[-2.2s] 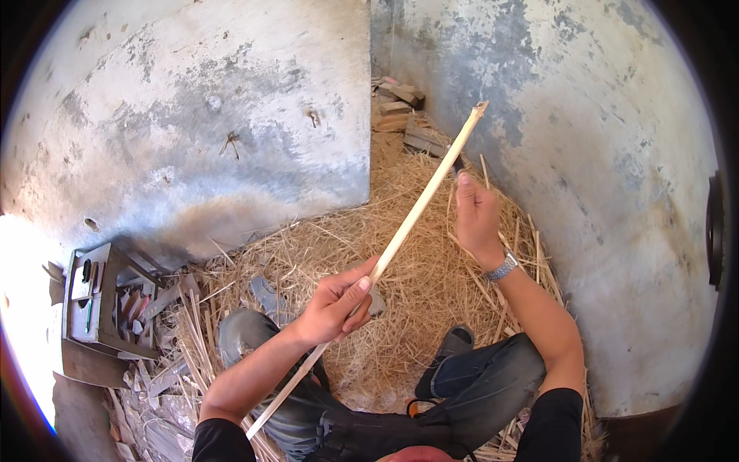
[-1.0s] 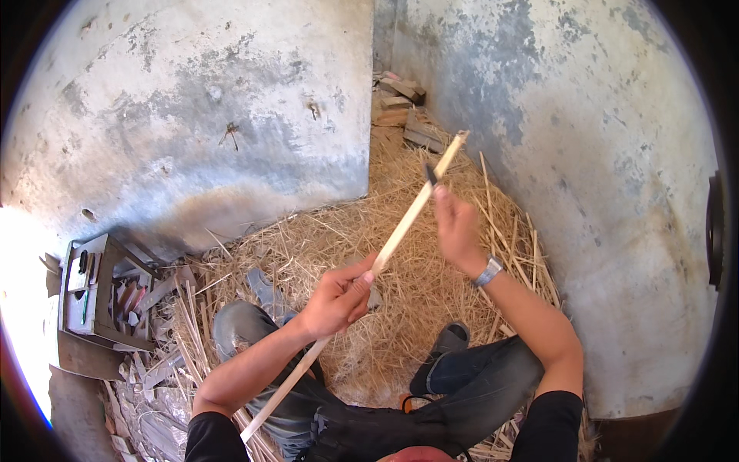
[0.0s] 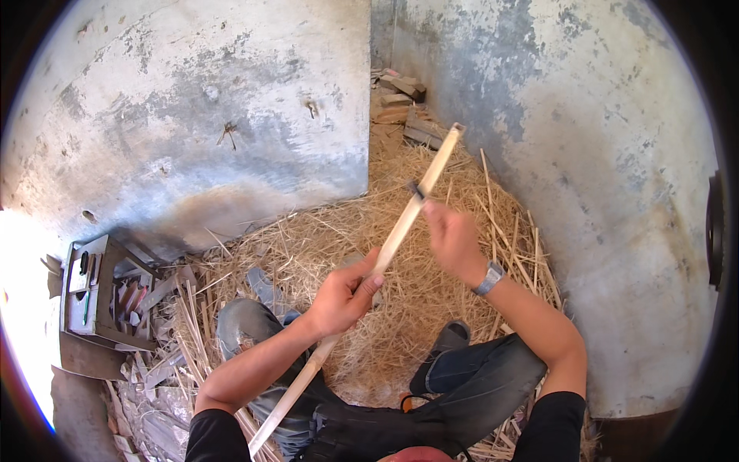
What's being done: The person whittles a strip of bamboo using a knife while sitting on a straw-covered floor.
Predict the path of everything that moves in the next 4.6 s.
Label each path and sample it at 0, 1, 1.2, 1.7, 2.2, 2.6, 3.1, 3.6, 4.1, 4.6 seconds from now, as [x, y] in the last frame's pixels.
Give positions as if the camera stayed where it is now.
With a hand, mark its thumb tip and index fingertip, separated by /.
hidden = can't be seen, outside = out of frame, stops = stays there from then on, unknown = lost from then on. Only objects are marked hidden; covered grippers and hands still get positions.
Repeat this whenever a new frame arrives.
long pale bamboo strip: [372, 280] [376, 285] [368, 285] [370, 274] [391, 272] [381, 263] [390, 263] [368, 248] [370, 244] [383, 257]
small knife with pink handle: [421, 199] [471, 162] [424, 204] [428, 211] [486, 164] [429, 202] [473, 154] [378, 235] [375, 238] [477, 148]
left hand: [381, 278]/[377, 252] [386, 292]/[384, 277] [381, 285]/[376, 268] [383, 277]/[383, 264] [366, 312]/[379, 288] [369, 293]/[376, 269] [372, 292]/[379, 266] [359, 275]/[365, 253] [363, 270]/[370, 248] [357, 265]/[387, 279]
right hand: [425, 209]/[423, 224] [470, 172]/[463, 194] [432, 209]/[429, 220] [407, 217]/[411, 226] [487, 167]/[481, 192] [430, 209]/[425, 223] [462, 169]/[455, 191] [387, 236]/[382, 238] [390, 235]/[383, 236] [482, 155]/[480, 171]

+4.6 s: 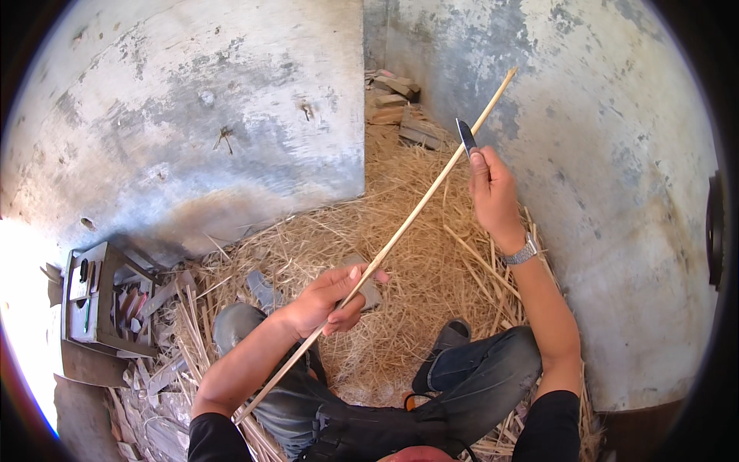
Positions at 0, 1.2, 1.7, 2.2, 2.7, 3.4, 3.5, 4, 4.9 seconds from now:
long pale bamboo strip: [381, 256] [380, 267] [371, 260] [367, 263] [362, 246] [389, 267] [388, 268] [373, 274] [376, 277]
small knife with pink handle: [471, 147] [463, 152] [436, 179] [374, 247] [387, 238] [477, 189] [466, 197] [476, 180] [451, 197]
left hand: [356, 265]/[385, 278] [360, 274]/[383, 273] [351, 268]/[376, 265] [354, 266]/[376, 262] [347, 260]/[368, 249] [373, 296]/[383, 287] [374, 299]/[380, 292] [366, 294]/[374, 277] [371, 297]/[377, 267]
right hand: [476, 154]/[475, 170] [455, 166]/[454, 182] [430, 194]/[435, 216] [390, 238]/[394, 244] [379, 247]/[389, 256] [451, 185]/[452, 198] [445, 194]/[446, 202] [471, 182]/[468, 190] [450, 197]/[458, 216]

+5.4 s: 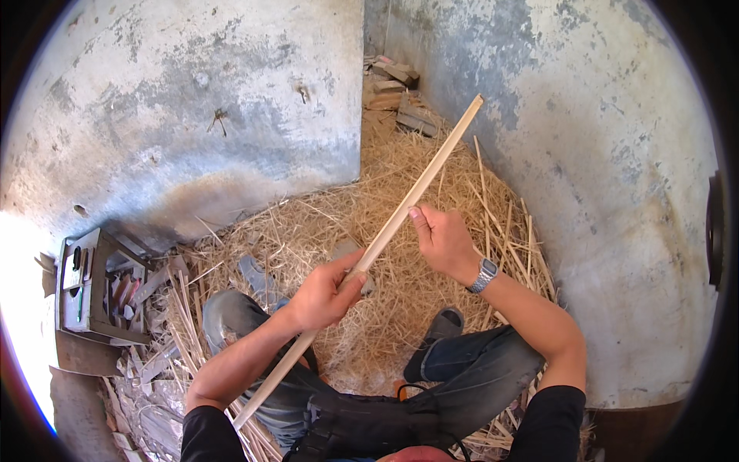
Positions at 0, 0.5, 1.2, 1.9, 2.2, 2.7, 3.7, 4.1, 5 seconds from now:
long pale bamboo strip: [364, 266] [367, 257] [364, 248] [375, 255] [375, 252] [370, 249] [377, 246] [368, 249] [371, 250]
small knife with pink handle: hidden hidden [424, 195] [437, 182] [428, 189] [399, 219] [443, 174] [406, 201] [436, 217]
left hand: [364, 279]/[368, 250] [365, 275]/[369, 249] [360, 269]/[366, 242] [373, 277]/[374, 244] [374, 270]/[377, 239] [372, 266]/[375, 237] [374, 268]/[377, 237] [369, 266]/[372, 234] [367, 267]/[376, 249]
right hand: [413, 211]/[423, 228] [379, 255]/[391, 265] [428, 199]/[423, 190] [437, 188]/[435, 182] [432, 193]/[429, 187] [409, 211]/[403, 210] [450, 180]/[440, 168] [427, 206]/[412, 200] [404, 208]/[407, 207]

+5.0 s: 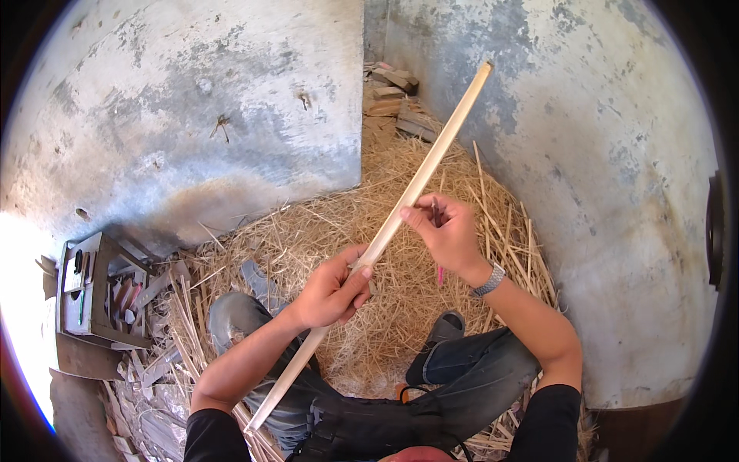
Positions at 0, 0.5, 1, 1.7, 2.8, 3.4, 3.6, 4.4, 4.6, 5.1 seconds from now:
long pale bamboo strip: [373, 253] [388, 274] [375, 263] [382, 267] [364, 249] [372, 252] [377, 257] [379, 251] [370, 240] [370, 248]
small knife with pink handle: [436, 219] [485, 227] [487, 188] [469, 167] [387, 223] [417, 210] [440, 184] [418, 191] [387, 224] [420, 181]
left hand: [370, 270]/[378, 252] [370, 293]/[378, 302] [365, 261]/[394, 267] [371, 268]/[391, 257] [355, 265]/[367, 240] [372, 272]/[375, 246] [380, 284]/[379, 245] [378, 278]/[383, 244] [369, 270]/[375, 239] [370, 271]/[378, 245]
right hand: [405, 211]/[407, 211] [477, 165]/[473, 179] [491, 165]/[474, 165] [466, 178]/[466, 198] [399, 219]/[407, 238] [401, 217]/[400, 217] [422, 195]/[422, 202] [419, 203]/[424, 215] [398, 221]/[405, 230] [414, 193]/[417, 211]

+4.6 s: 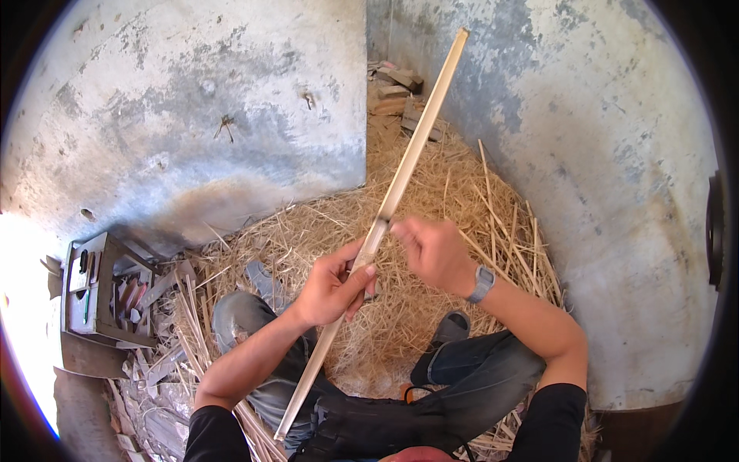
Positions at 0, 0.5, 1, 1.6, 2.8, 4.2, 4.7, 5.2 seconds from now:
long pale bamboo strip: [374, 240] [374, 248] [359, 242] [357, 243] [372, 238] [363, 249] [391, 265] [383, 280]
small knife with pink handle: [390, 224] [423, 181] [398, 213] [400, 219] [400, 209] [395, 229] [478, 178] [426, 235]
left hand: [373, 270]/[379, 239] [373, 272]/[382, 245] [364, 260]/[367, 234] [364, 261]/[364, 232] [370, 268]/[370, 229] [373, 265]/[375, 230] [384, 293]/[396, 265] [389, 283]/[407, 279]
right hand: [402, 222]/[409, 230] [418, 193]/[421, 211] [411, 221]/[407, 210] [415, 227]/[393, 204] [409, 217]/[421, 224] [382, 241]/[398, 251] [454, 174]/[460, 200] [405, 244]/[414, 246]

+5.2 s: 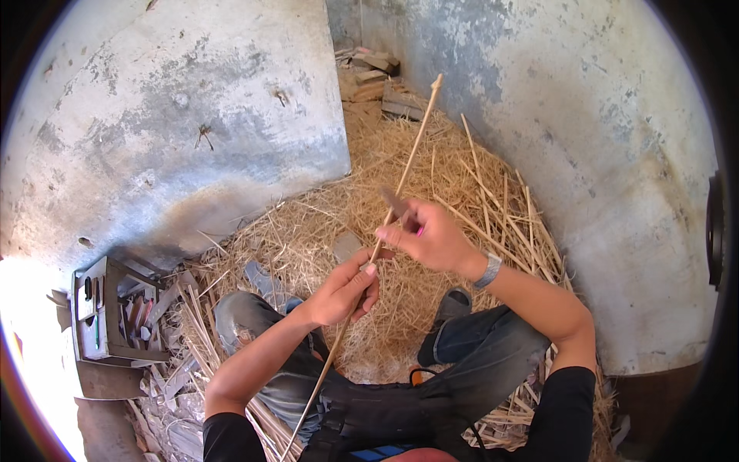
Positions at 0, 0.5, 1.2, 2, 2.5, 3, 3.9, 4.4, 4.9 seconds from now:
long pale bamboo strip: [369, 266] [347, 252] [343, 263] [373, 267] [373, 277] [348, 266] [340, 267] [342, 271] [342, 283]
small knife with pink handle: [406, 216] [382, 222] [360, 236] [473, 155] [482, 162] [360, 264] [358, 227] [393, 150] [403, 154]
left hand: [374, 268]/[394, 261] [352, 247]/[367, 228] [354, 268]/[351, 231] [374, 273]/[374, 241] [381, 285]/[381, 249] [357, 253]/[363, 238] [354, 250]/[359, 243] [353, 251]/[359, 231] [350, 270]/[352, 248]
right hand: [385, 227]/[397, 228] [387, 227]/[397, 239] [369, 237]/[388, 244] [454, 147]/[450, 154] [459, 151]/[462, 162] [360, 262]/[383, 262] [355, 234]/[377, 228] [392, 154]/[414, 166] [402, 161]/[421, 172]

